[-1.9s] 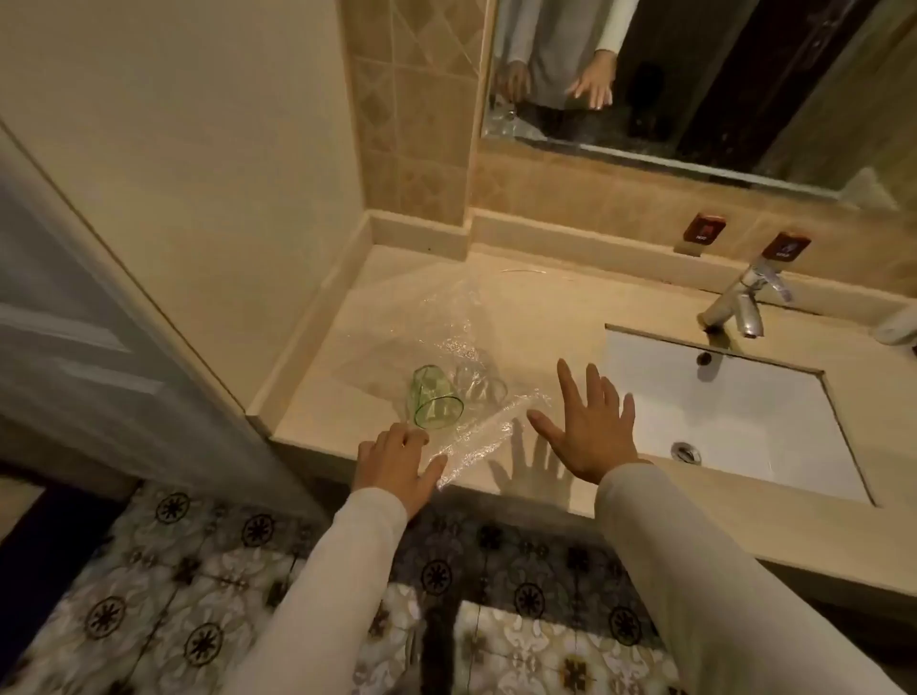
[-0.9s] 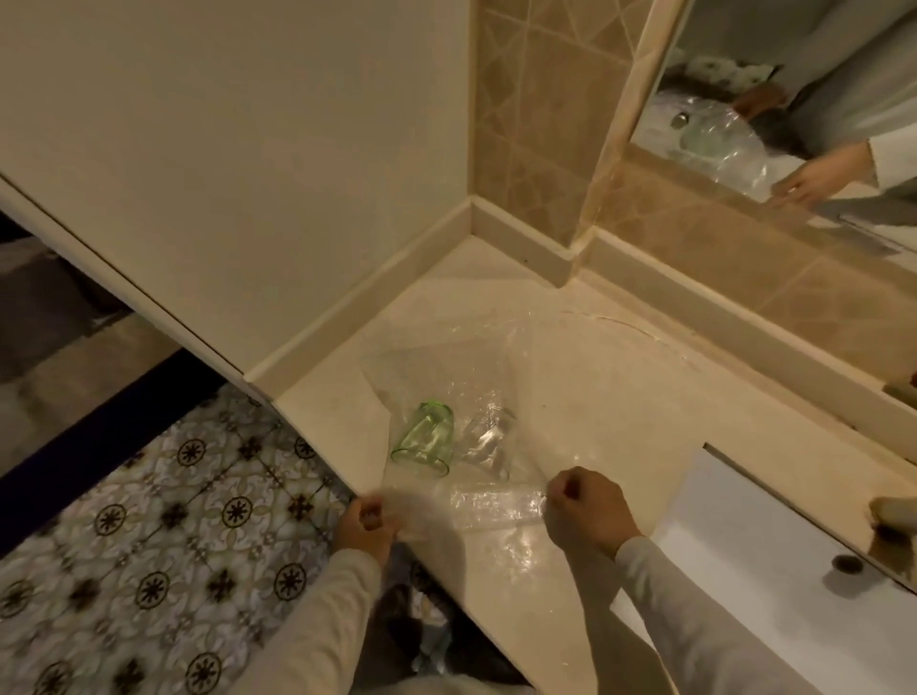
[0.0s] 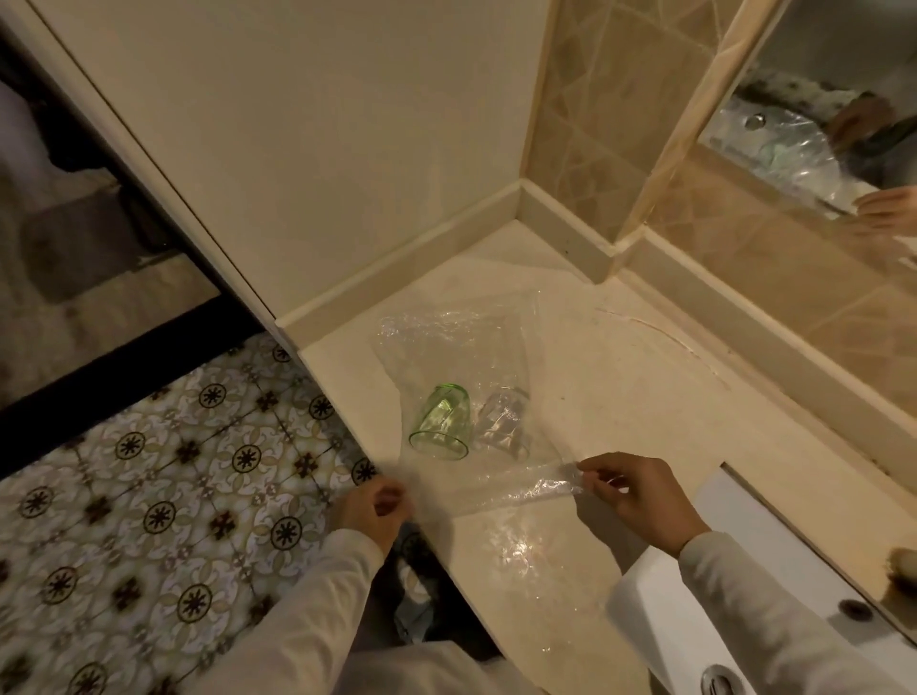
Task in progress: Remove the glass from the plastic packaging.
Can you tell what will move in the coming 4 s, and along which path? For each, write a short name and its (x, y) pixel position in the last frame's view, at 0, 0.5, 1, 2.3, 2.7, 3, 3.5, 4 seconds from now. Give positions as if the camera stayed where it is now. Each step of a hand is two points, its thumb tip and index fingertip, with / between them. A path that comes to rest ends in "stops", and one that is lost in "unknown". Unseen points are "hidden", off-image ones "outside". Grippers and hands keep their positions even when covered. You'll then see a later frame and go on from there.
clear plastic bag: (466, 407) (465, 404) (469, 410) (492, 404) (507, 442) (496, 416) (511, 443) (500, 431)
green drinking glass: (443, 421) (443, 421) (443, 421) (476, 417) (491, 428) (505, 439) stops
clear drinking glass: (503, 420) (503, 420) (503, 420) (515, 421) (524, 421) (531, 420) (549, 439) (520, 422)
left hand: (410, 508)/(406, 499) (406, 498)/(401, 498) (414, 535)/(411, 534) (518, 474)/(509, 482) (573, 477)/(581, 444) (564, 491)/(591, 481) (553, 424)/(576, 420) (494, 406)/(508, 394)
right hand: (594, 483)/(574, 476) (568, 502)/(559, 499) (540, 528)/(520, 515) (570, 528)/(557, 538) (634, 480)/(615, 479) (602, 508)/(603, 489) (601, 509)/(603, 514) (631, 511)/(617, 498)

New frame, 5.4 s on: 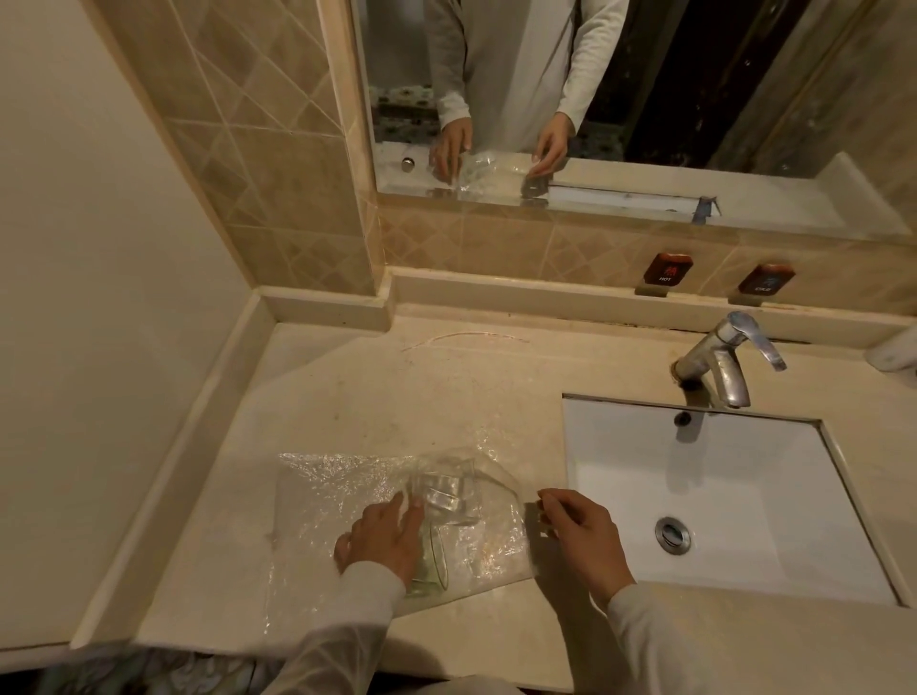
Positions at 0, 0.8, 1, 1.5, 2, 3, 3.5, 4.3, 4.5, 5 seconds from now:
clear plastic bag: (394, 519) (392, 520) (388, 525) (391, 520) (380, 521) (380, 506) stops
clear drinking glass: (446, 497) (471, 496) (471, 497) (493, 500) (509, 502) (536, 435) (548, 383) (555, 361) (552, 360) (547, 354)
left hand: (413, 502)/(407, 493) (455, 482)/(429, 468) (467, 487)/(436, 474) (482, 481)/(442, 467) (482, 514)/(463, 479) (476, 416)/(487, 410) (521, 350)/(525, 358) (536, 341)/(537, 358) (535, 339)/(534, 361) (532, 334)/(530, 349)
right hand: (547, 500)/(537, 496) (559, 502)/(550, 496) (555, 501)/(545, 496) (568, 502)/(560, 496) (526, 495)/(534, 477) (521, 444)/(551, 447) (531, 396)/(561, 401) (546, 377)/(565, 378) (544, 378)/(563, 378) (541, 368)/(553, 365)

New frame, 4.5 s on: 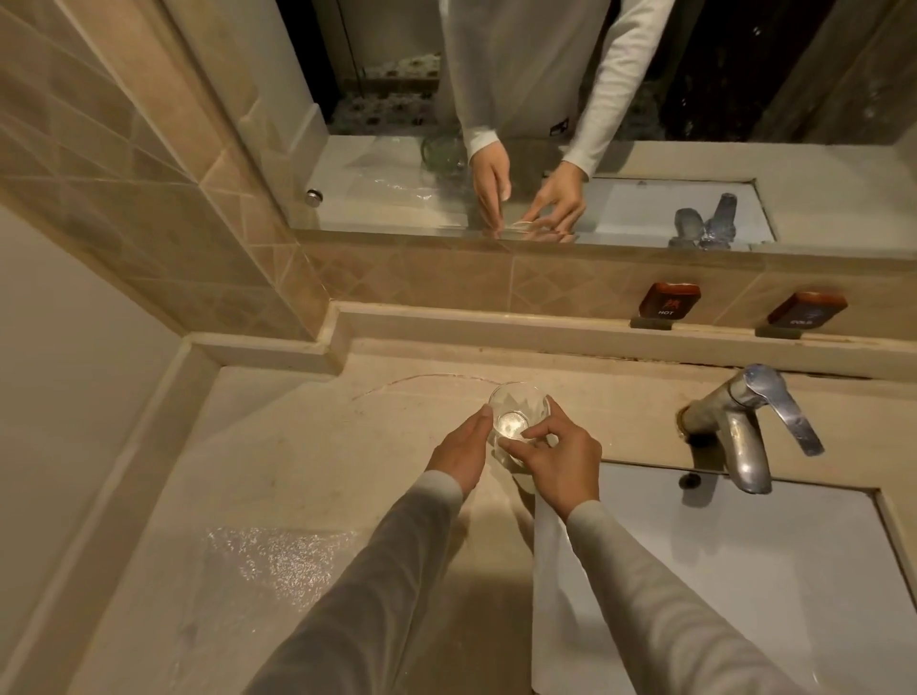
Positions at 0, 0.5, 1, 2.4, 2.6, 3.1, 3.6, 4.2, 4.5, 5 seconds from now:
clear plastic bag: (294, 595) (294, 595) (294, 595) (309, 626) (313, 619) (313, 625) (316, 644) (330, 618) (333, 627) (331, 628)
left hand: (487, 404)/(495, 422) (483, 398)/(490, 406) (441, 411)/(451, 417) outside/(275, 663) outside/(263, 662) outside/(300, 665) outside/(357, 674) outside/(365, 665) outside/(375, 662) outside/(373, 663)
right hand: (502, 448)/(524, 447) (500, 433)/(515, 429) (497, 439)/(519, 401) (452, 677)/(468, 631) (456, 668)/(471, 622) (466, 663)/(478, 617) (477, 672)/(486, 627) outside/(494, 655) outside/(461, 682) (470, 690)/outside

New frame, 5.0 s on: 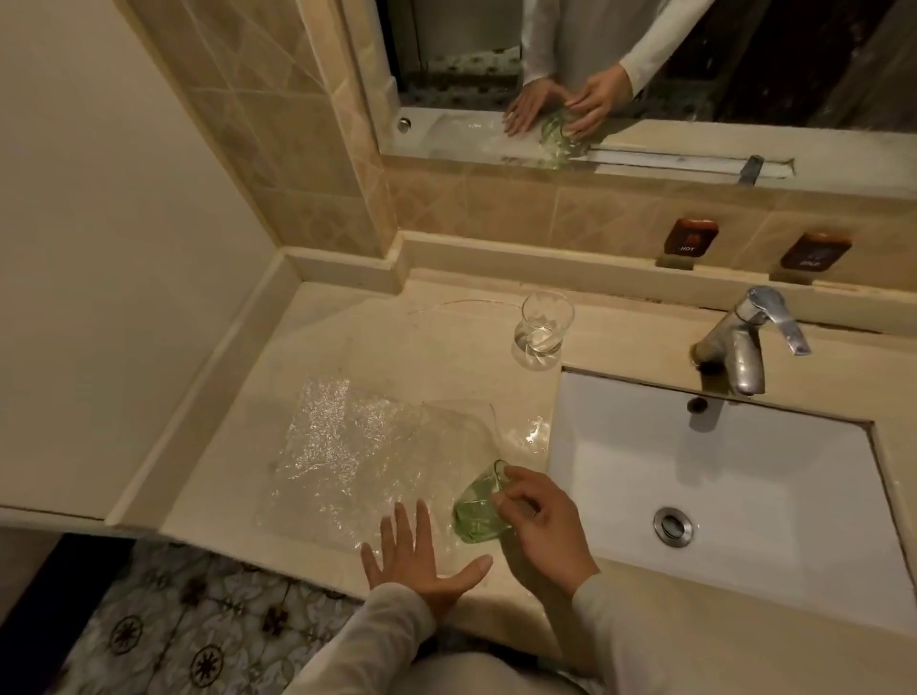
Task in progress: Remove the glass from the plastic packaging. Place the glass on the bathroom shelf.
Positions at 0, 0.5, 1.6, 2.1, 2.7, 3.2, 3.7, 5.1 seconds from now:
clear plastic bag: (384, 470) (399, 449) (399, 449) (399, 449) (399, 449) (399, 449) (391, 481) (289, 392)
green drinking glass: (486, 504) (518, 446) (470, 316) (488, 302) (495, 304) (491, 309) stops
left hand: (484, 554)/(415, 498) (485, 446)/(483, 430) (424, 264)/(456, 292) (446, 261)/(474, 285) (455, 269)/(478, 290) (465, 330)/(463, 335) (426, 420)/(434, 401) (233, 312)/(236, 320)
right hand: (496, 499)/(494, 506) (518, 452)/(521, 441) (450, 333)/(473, 311) (473, 316)/(496, 298) (479, 315)/(502, 296) (484, 328)/(508, 284) (532, 430)/(548, 414) (375, 366)/(370, 365)

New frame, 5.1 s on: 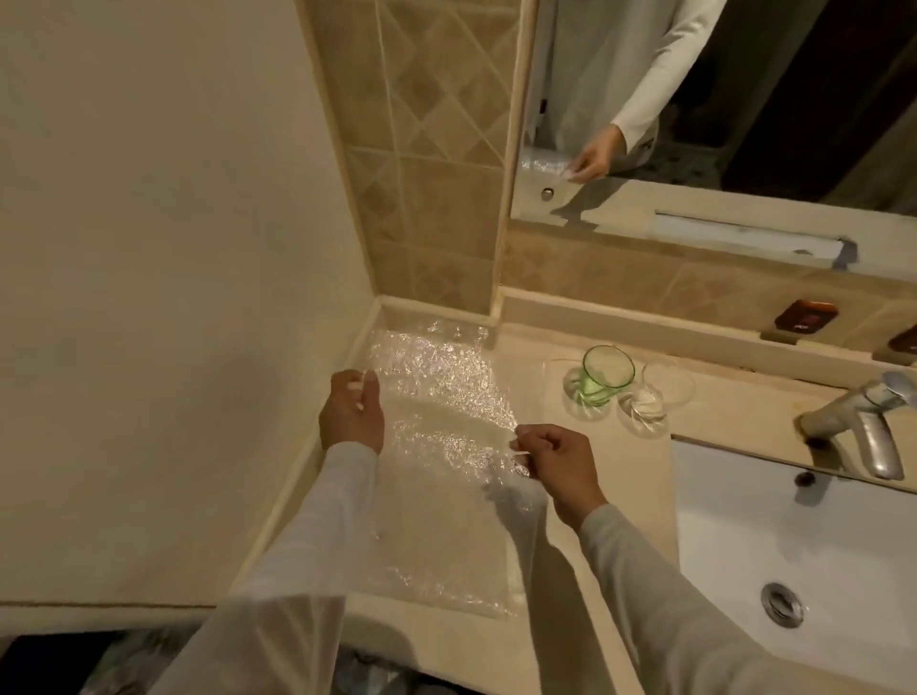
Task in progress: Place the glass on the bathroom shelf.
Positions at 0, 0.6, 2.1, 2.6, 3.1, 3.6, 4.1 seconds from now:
clear plastic bag: (437, 466) (422, 447) (417, 417) (417, 417) (417, 417) hidden hidden
green drinking glass: (603, 375) (603, 375) (604, 370) (618, 353) (669, 412) outside hidden
clear drinking glass: (656, 393) (656, 393) (663, 391) (686, 381) (799, 492) outside hidden
left hand: (372, 375)/(368, 382) (433, 466)/(414, 413) (632, 395)/(599, 363) (645, 371)/(619, 341) (680, 426)/(671, 391) outside unknown
right hand: (519, 438)/(514, 437) (482, 416)/(484, 417) (638, 396)/(681, 378) (665, 375)/(704, 361) (782, 490)/(819, 472) outside unknown

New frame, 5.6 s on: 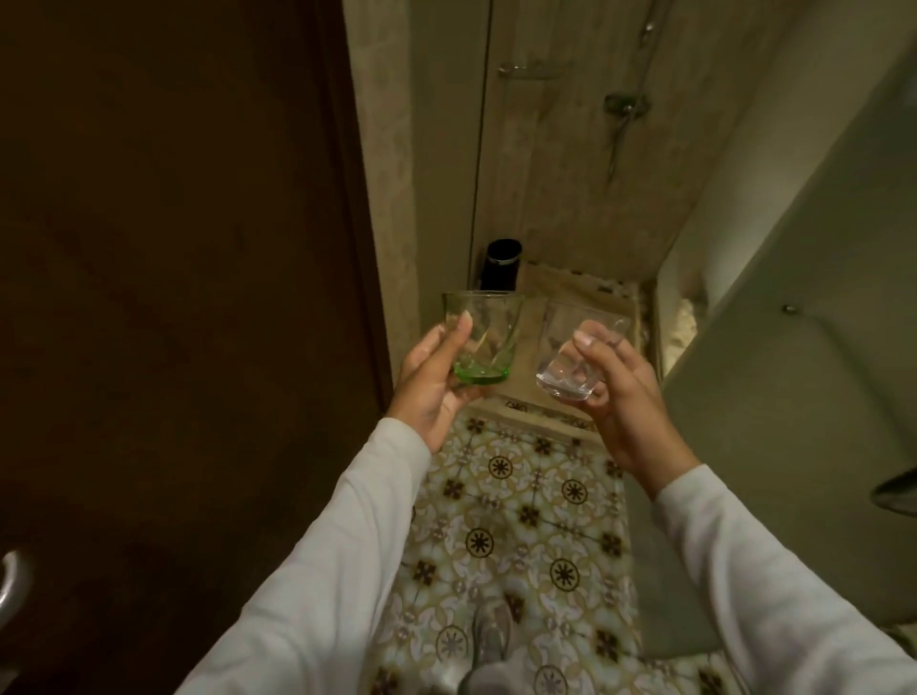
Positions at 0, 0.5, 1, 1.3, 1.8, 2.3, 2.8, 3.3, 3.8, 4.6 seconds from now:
green drinking glass: (483, 337) (552, 218) (567, 163) (573, 127) (590, 113) (636, 81) (639, 61) (617, 29) (594, 18) (528, 39)
clear drinking glass: (579, 353) (620, 227) (617, 176) (617, 136) (631, 117) (673, 89) (675, 64) (647, 36) (623, 28) (551, 31)
left hand: (473, 319)/(473, 322) (548, 195)/(541, 212) (568, 142)/(563, 162) (571, 109)/(572, 126) (586, 99)/(588, 113) (638, 64)/(633, 84) (642, 45)/(635, 64) (618, 17)/(617, 30) (599, 14)/(594, 19) (542, 44)/(518, 37)
right hand: (576, 341)/(578, 327) (625, 212)/(620, 212) (619, 163)/(618, 164) (616, 124)/(616, 129) (631, 99)/(630, 116) (674, 78)/(671, 83) (676, 54)/(671, 61) (649, 28)/(645, 32) (622, 19)/(618, 25) (547, 35)/(548, 28)

